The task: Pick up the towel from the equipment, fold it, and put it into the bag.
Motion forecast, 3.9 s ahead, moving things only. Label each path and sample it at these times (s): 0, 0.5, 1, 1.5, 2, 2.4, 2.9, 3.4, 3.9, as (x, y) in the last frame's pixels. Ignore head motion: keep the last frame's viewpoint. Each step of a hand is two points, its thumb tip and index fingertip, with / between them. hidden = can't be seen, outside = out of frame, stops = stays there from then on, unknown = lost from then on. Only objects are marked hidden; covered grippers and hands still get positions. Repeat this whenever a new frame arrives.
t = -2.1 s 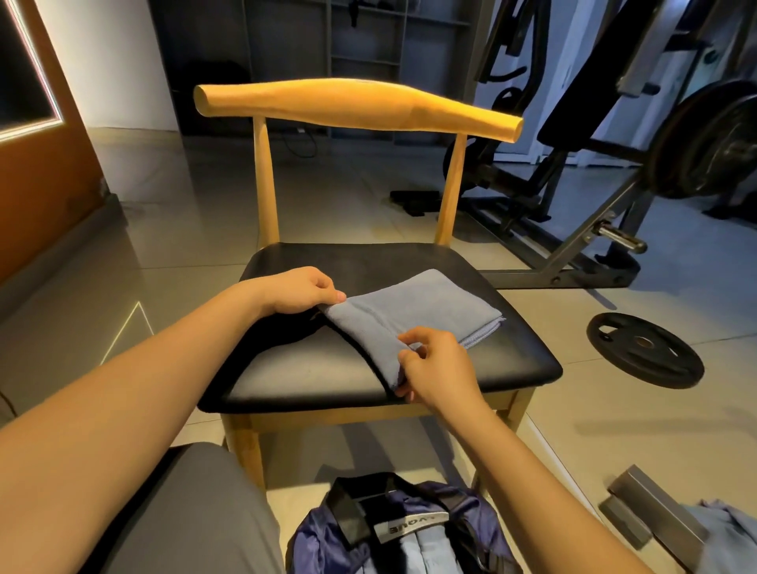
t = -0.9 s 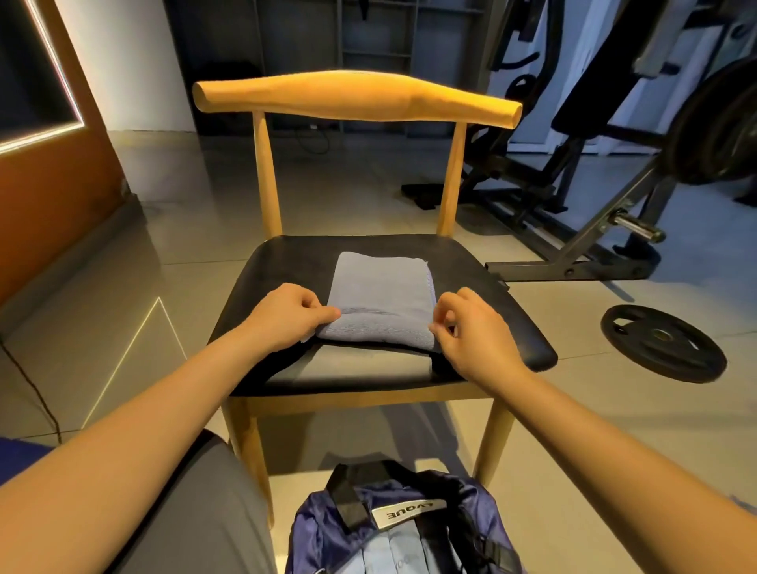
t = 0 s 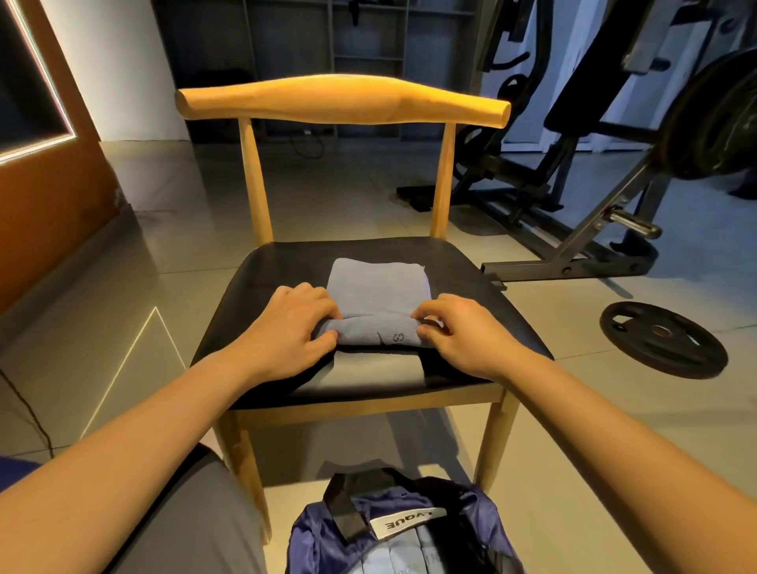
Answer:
blue towel rolled into a cylinder: (377, 305) (378, 301) (378, 301) (377, 302) (375, 306) (374, 304) (372, 304) (372, 309) (359, 293)
left hand: (341, 327)/(341, 324) (335, 300)/(338, 307) (350, 315)/(347, 305) (342, 290)/(335, 295) (342, 297)/(340, 289) (347, 300)/(340, 292) (338, 289)/(341, 282) (340, 311)/(345, 290) (331, 281)/(299, 278)
right hand: (418, 324)/(412, 315) (420, 314)/(434, 332) (409, 333)/(413, 314) (413, 301)/(423, 298) (416, 311)/(418, 314) (407, 306)/(411, 292) (409, 298)/(407, 288) (405, 316)/(399, 303) (396, 329)/(405, 322)

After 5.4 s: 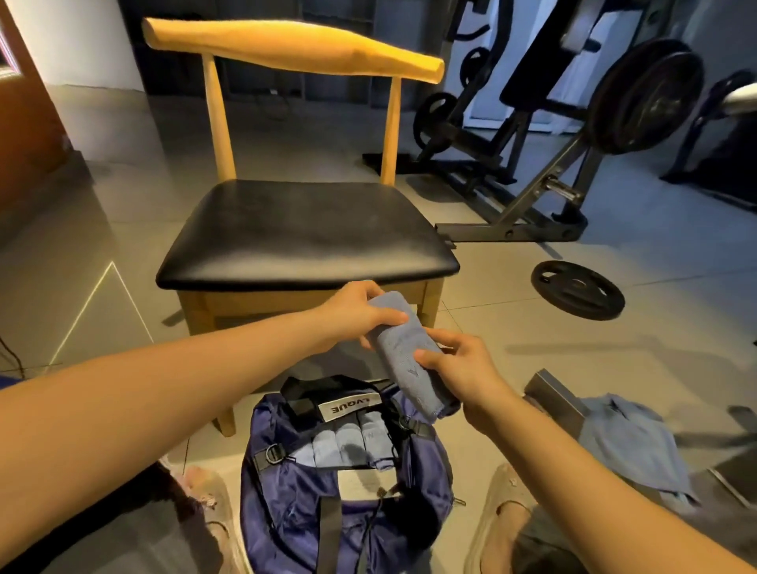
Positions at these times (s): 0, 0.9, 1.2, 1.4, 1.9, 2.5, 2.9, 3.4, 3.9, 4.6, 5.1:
blue towel rolled into a cylinder: (410, 355) (371, 437) (360, 412) (359, 410) (361, 425) (368, 433) (368, 433) hidden hidden hidden hidden
navy duffel bag: (345, 479) (347, 460) (341, 446) (340, 440) (337, 444) (331, 466) (353, 345) stops
left hand: (407, 315)/(389, 305) (355, 388)/(350, 388) (353, 366)/(344, 375) (353, 359)/(351, 366) (358, 376)/(351, 384) (371, 380)/(363, 383) (484, 383)/(474, 384) outside outside outside outside
right hand: (420, 353)/(412, 336) (384, 447)/(381, 435) (367, 419)/(375, 405) (371, 418)/(375, 406) (366, 430)/(376, 415) (402, 443)/(399, 446) (533, 419)/(529, 426) outside outside outside outside

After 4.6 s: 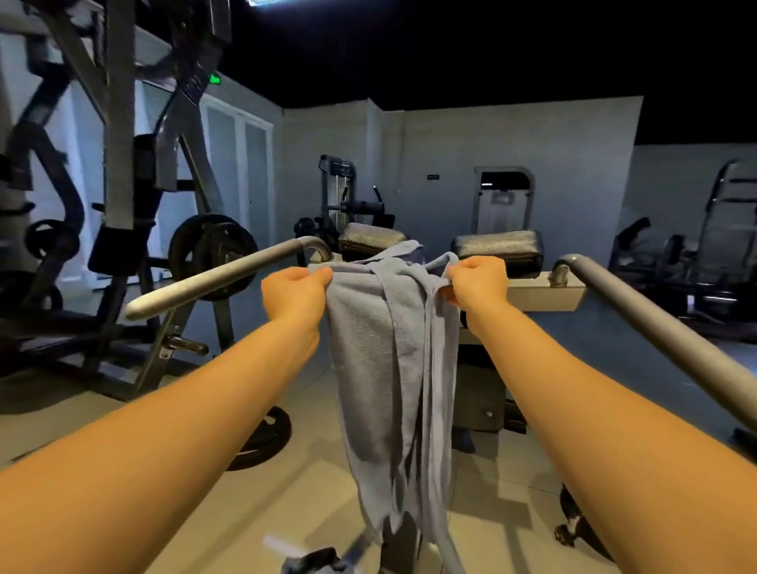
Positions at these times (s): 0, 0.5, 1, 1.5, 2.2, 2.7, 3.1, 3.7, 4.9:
blue-grey Yoga Fitness towel: (408, 343) (405, 346) (433, 278) (325, 249) outside outside outside outside outside
left hand: (332, 271)/(327, 279) (331, 271)/(321, 275) (349, 319)/(343, 320) (238, 153)/(257, 142) unknown
right hand: (450, 267)/(448, 279) (408, 290)/(425, 300) (457, 153)/(462, 162) (302, 102)/(286, 128) outside outside outside outside outside

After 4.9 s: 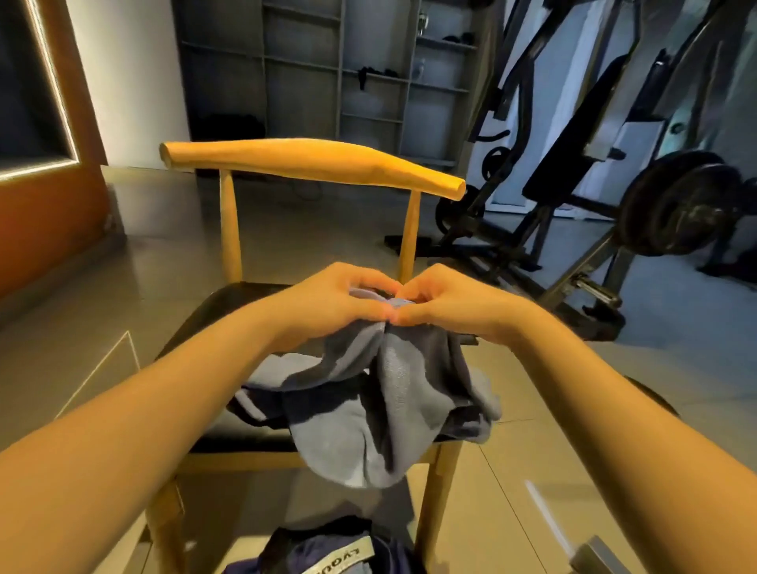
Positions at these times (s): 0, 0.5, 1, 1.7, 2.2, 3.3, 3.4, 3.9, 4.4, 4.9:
blue-grey Yoga Fitness towel: (369, 391) (379, 389) (379, 372) (374, 394) (376, 403) (382, 395) (385, 395) (407, 385) stops
left hand: (398, 311)/(409, 299) (332, 279)/(337, 288) (310, 248)/(316, 255) (381, 287)/(387, 289) (398, 297)/(404, 295) (364, 342)/(365, 340) (354, 368)/(355, 366) (387, 408)/(392, 412) (405, 425)/(384, 427) (379, 411)/(372, 420)
right hand: (386, 313)/(403, 329) (434, 326)/(449, 340) (459, 281)/(454, 301) (426, 297)/(416, 298) (405, 293)/(407, 302) (454, 284)/(447, 288) (465, 288)/(456, 289) (481, 318)/(477, 316) (482, 318)/(476, 318) (492, 305)/(488, 307)

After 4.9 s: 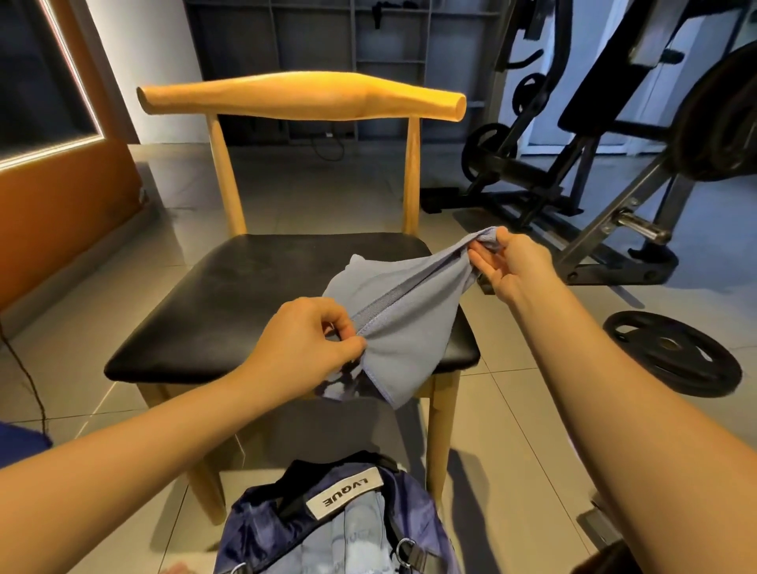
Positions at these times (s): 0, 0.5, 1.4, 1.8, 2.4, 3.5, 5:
blue-grey Yoga Fitness towel: (396, 320) (379, 288) (323, 228) (286, 226) (275, 206) (344, 327) (305, 307)
left hand: (359, 342)/(350, 350) (286, 271)/(278, 279) (133, 85)/(138, 90) (61, 36)/(60, 40) (8, 29)/(15, 16) (258, 251)/(258, 241) (177, 336)/(176, 340)
right hand: (492, 234)/(490, 237) (520, 197)/(512, 205) (508, 48)/(500, 58) outside outside (412, 241)/(415, 234) (474, 342)/(451, 332)

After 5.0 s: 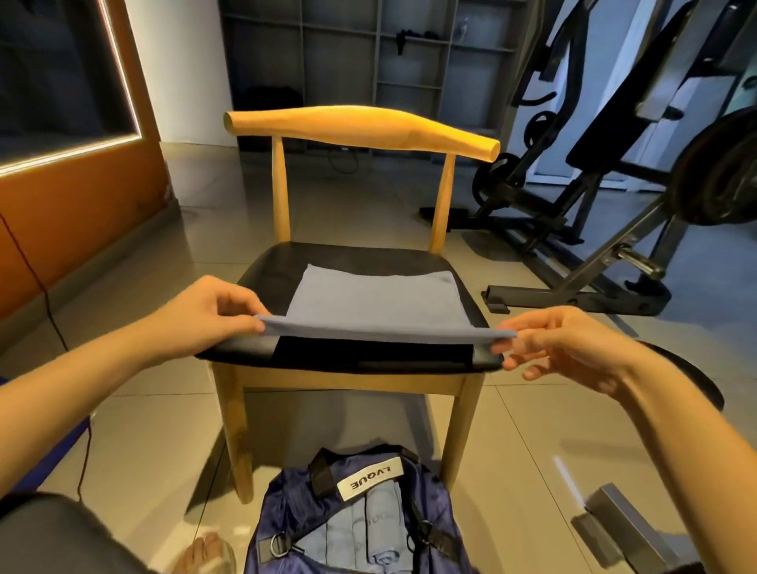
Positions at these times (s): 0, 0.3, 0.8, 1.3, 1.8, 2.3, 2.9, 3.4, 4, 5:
blue-grey Yoga Fitness towel: (378, 308) (384, 290) (381, 311) (381, 313) (381, 307) (379, 297) (379, 295) (383, 293) (370, 225) (366, 289)
left hand: (276, 323)/(275, 326) (283, 248)/(288, 250) (309, 274)/(313, 275) (303, 277)/(309, 281) (324, 286)/(315, 284) (312, 262)/(317, 267) (313, 336)/(313, 315) (315, 320)/(315, 304) (339, 162)/(340, 171) (333, 330)/(334, 325)
right hand: (511, 345)/(492, 337) (488, 262)/(488, 269) (450, 279)/(453, 285) (451, 286)/(455, 290) (449, 295)/(468, 306) (459, 291)/(466, 296) (355, 320)/(358, 318) (331, 308)/(341, 312) (391, 152)/(392, 158) (396, 331)/(397, 326)

